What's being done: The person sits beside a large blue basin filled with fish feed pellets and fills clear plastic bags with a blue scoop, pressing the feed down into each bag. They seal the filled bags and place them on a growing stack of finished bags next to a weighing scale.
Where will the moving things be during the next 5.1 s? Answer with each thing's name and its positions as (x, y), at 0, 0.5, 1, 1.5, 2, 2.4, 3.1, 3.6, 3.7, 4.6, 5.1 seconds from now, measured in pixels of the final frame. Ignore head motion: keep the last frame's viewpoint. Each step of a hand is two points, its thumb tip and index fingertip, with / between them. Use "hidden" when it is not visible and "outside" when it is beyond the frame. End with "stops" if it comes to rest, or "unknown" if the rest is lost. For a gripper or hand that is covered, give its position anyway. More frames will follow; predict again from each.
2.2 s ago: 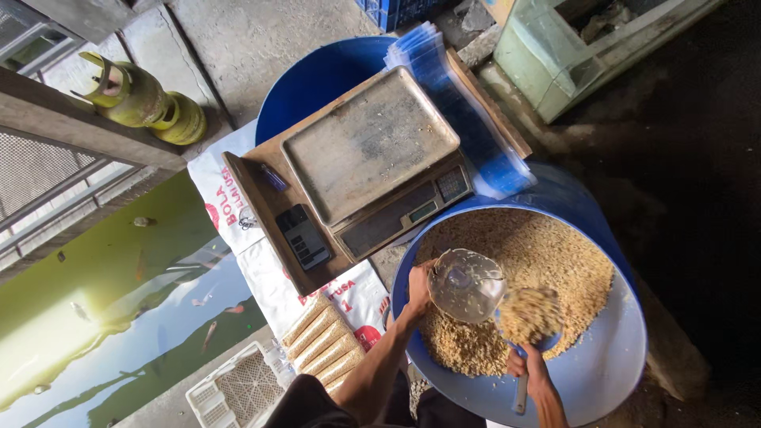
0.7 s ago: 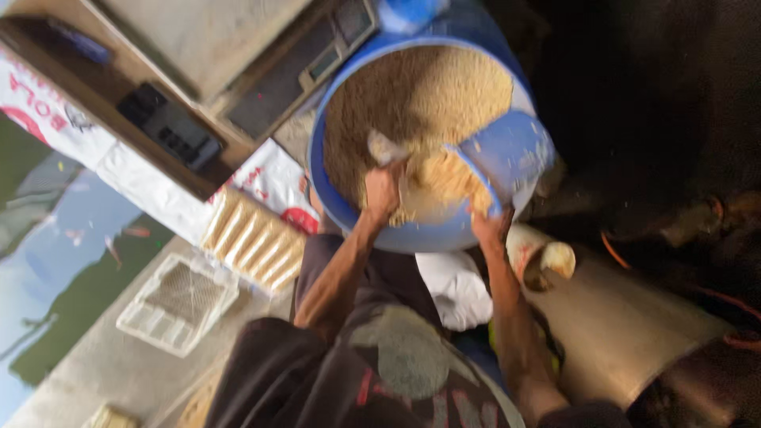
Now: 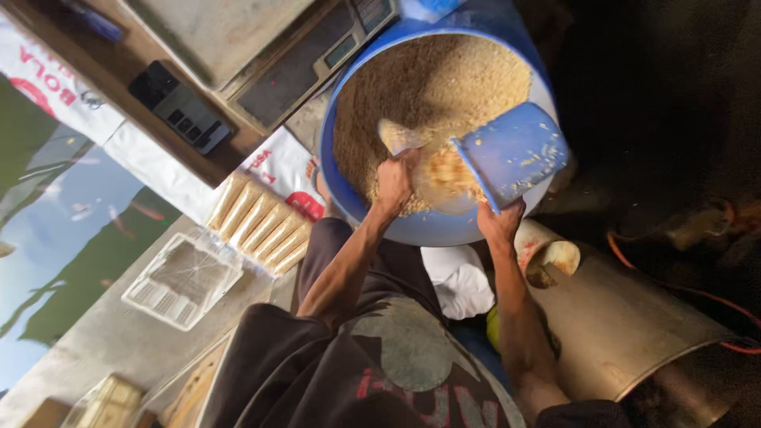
blue plastic scoop: (511, 155) (500, 159) (502, 157) (515, 163) (471, 134) stops
clear plastic funnel: (440, 178) (442, 175) (431, 171) (446, 168) (427, 136) hidden hidden (430, 162) stops
clear plastic bag with blue print: (398, 138) (392, 137) (393, 133) (385, 135) (386, 126) (409, 160) (439, 166) outside outside outside (130, 56)
left hand: (419, 157)/(420, 154) (413, 162)/(420, 143) (414, 152)/(415, 145) (403, 139)/(406, 128) (421, 137)/(429, 120) (456, 193)/(450, 138) (439, 206)/(417, 147) (310, 68)/(295, 7) (292, 44)/outside (308, 27)/outside (245, 133)/(186, 76)
right hand: (482, 190)/(492, 181) (478, 192)/(491, 180) (472, 191)/(490, 175) (482, 189)/(507, 170) (417, 164)/(421, 143) (464, 153)/(463, 154) (478, 151)/(479, 151) outside outside outside (355, 145)/(357, 116)

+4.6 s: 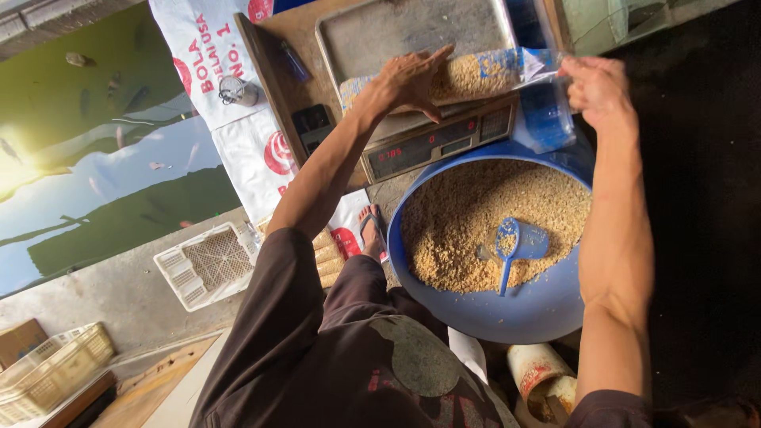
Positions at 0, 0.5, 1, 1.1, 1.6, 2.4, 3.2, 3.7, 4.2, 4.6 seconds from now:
clear plastic bag with blue print: (458, 78) (329, 102) (475, 237) (480, 238) (502, 239) (485, 232) (384, 282) (250, 206) (271, 205) (272, 204)
left hand: (442, 121)/(454, 35) (369, 178)/(348, 125) (463, 244)/(463, 206) (462, 246)/(467, 209) (471, 235)/(486, 209) (469, 230)/(476, 202) (382, 297)/(357, 264) (231, 220)/(230, 210) (265, 201)/(260, 204) (273, 202)/(259, 202)
right hand: (565, 53)/(560, 68) (429, 214)/(439, 192) (481, 241)/(476, 239) (510, 251)/(507, 246) (543, 276)/(546, 252) (513, 252)/(526, 236) (391, 226)/(380, 245) (270, 174)/(272, 165) (286, 189)/(285, 180) (286, 191)/(284, 175)

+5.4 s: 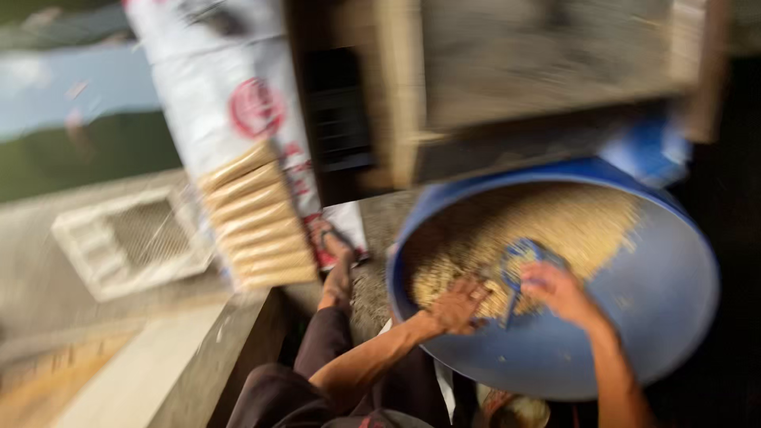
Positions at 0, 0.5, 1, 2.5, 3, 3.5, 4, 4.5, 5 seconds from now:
blue plastic scoop: (529, 264) (529, 264) (529, 264) (529, 264) (529, 264) (529, 264) (529, 264) (529, 264) (554, 231)
clear plastic funnel: hidden (499, 265) (499, 265) (499, 265) (499, 265) (465, 298) (533, 360) (452, 291) (443, 287)
clear plastic bag with blue print: hidden (614, 135) (584, 224) (471, 237) (477, 232) (541, 243) (546, 261) (480, 222) (487, 215)
left hand: (487, 323)/(494, 292) (509, 303)/(515, 283) (564, 251)/(563, 248) (454, 275)/(441, 274) (448, 248)/(465, 235) (528, 274)/(546, 268) (506, 293)/(533, 284) (457, 254)/(475, 248) (456, 242)/(469, 230)
right hand: (533, 287)/(532, 284) (592, 120)/(589, 109) (593, 246)/(593, 241) (463, 293)/(477, 286) (498, 262)/(499, 262) (472, 312)/(477, 299) (596, 367)/(595, 322) (533, 293)/(536, 301) (557, 219)/(591, 217)

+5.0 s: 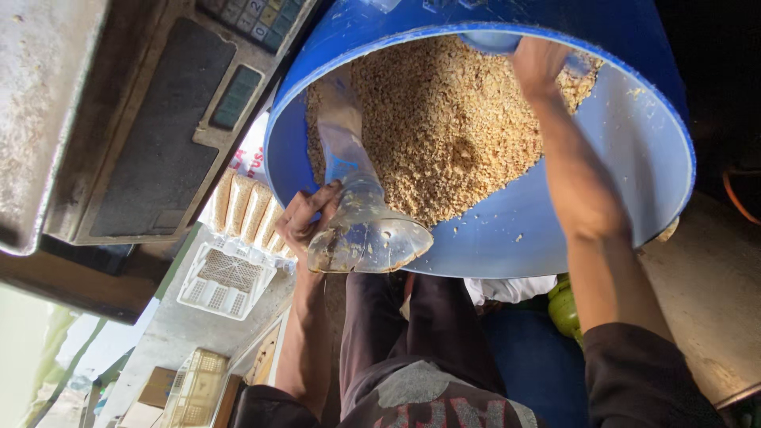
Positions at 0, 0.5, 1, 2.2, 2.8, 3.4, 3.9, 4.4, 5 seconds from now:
blue plastic scoop: (505, 42) (441, 151) (522, 164) (619, 131) (582, 140) (595, 144) (609, 146) (610, 154) (583, 167)
clear plastic funnel: (369, 238) (368, 241) (418, 188) (479, 228) (470, 238) (470, 230) (474, 244) (461, 235) (463, 224)
clear plastic bag with blue print: (345, 143) (327, 146) (352, 143) (388, 167) (376, 168) (391, 174) (389, 176) (392, 181) (380, 167)
left hand: (335, 197)/(329, 183) (335, 215)/(325, 189) (375, 170)/(379, 151) (450, 190)/(448, 181) (435, 198)/(439, 180) (436, 191)/(440, 175) (438, 204)/(442, 187) (435, 196)/(438, 177) (434, 191)/(435, 184)
right hand: (494, 27)/outside (452, 174)/(457, 185) (495, 209)/(484, 182) (556, 205)/(576, 182) (552, 215)/(578, 197) (524, 215)/(529, 202) (533, 213)/(536, 204) (528, 226)/(535, 207) (522, 233)/(537, 218)

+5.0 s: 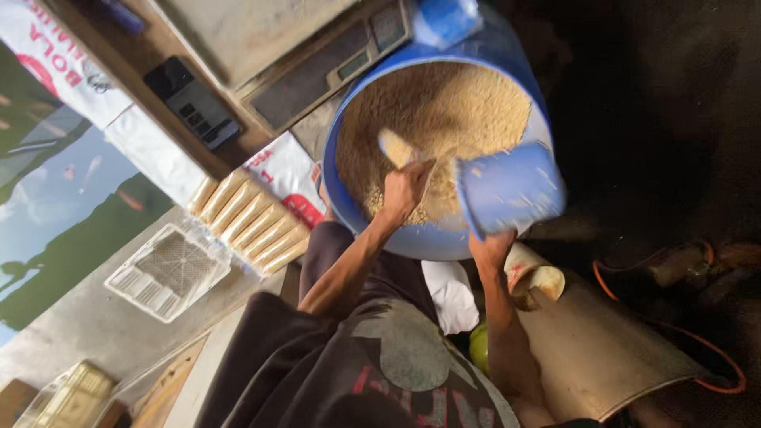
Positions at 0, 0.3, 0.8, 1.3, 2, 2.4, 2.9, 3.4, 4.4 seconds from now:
blue plastic scoop: (509, 190) (500, 172) (531, 182) (425, 119) stops
clear plastic funnel: (442, 190) (436, 180) (452, 187) (432, 168) hidden hidden (439, 149) stops
clear plastic bag with blue print: (397, 149) (397, 148) (394, 142) (395, 139) (469, 182) (439, 175) (393, 17) outside outside
left hand: (427, 170)/(427, 168) (426, 160)/(428, 155) (406, 155)/(411, 147) (438, 158)/(438, 145) (399, 218)/(389, 158) (425, 214)/(409, 165) (324, 78)/(306, 15) (285, 47)/outside (298, 21)/outside
right hand: (472, 216)/(482, 210) (470, 201)/(479, 194) (477, 209)/(486, 206) (422, 185)/(427, 173) (513, 200)/(517, 192) (478, 185)/(478, 190) outside outside outside

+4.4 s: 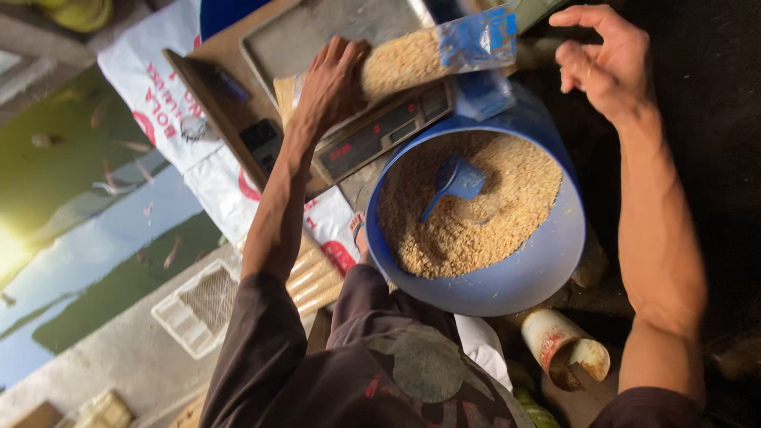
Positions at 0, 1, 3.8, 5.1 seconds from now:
clear plastic bag with blue print: (398, 64) (357, 286) (264, 211) (246, 209)
left hand: (366, 99)/(368, 46) (400, 275)/(379, 246) unknown
right hand: (561, 52)/(562, 24) (457, 240)/(461, 242) (265, 203)/(259, 191) (485, 194)/(488, 174)

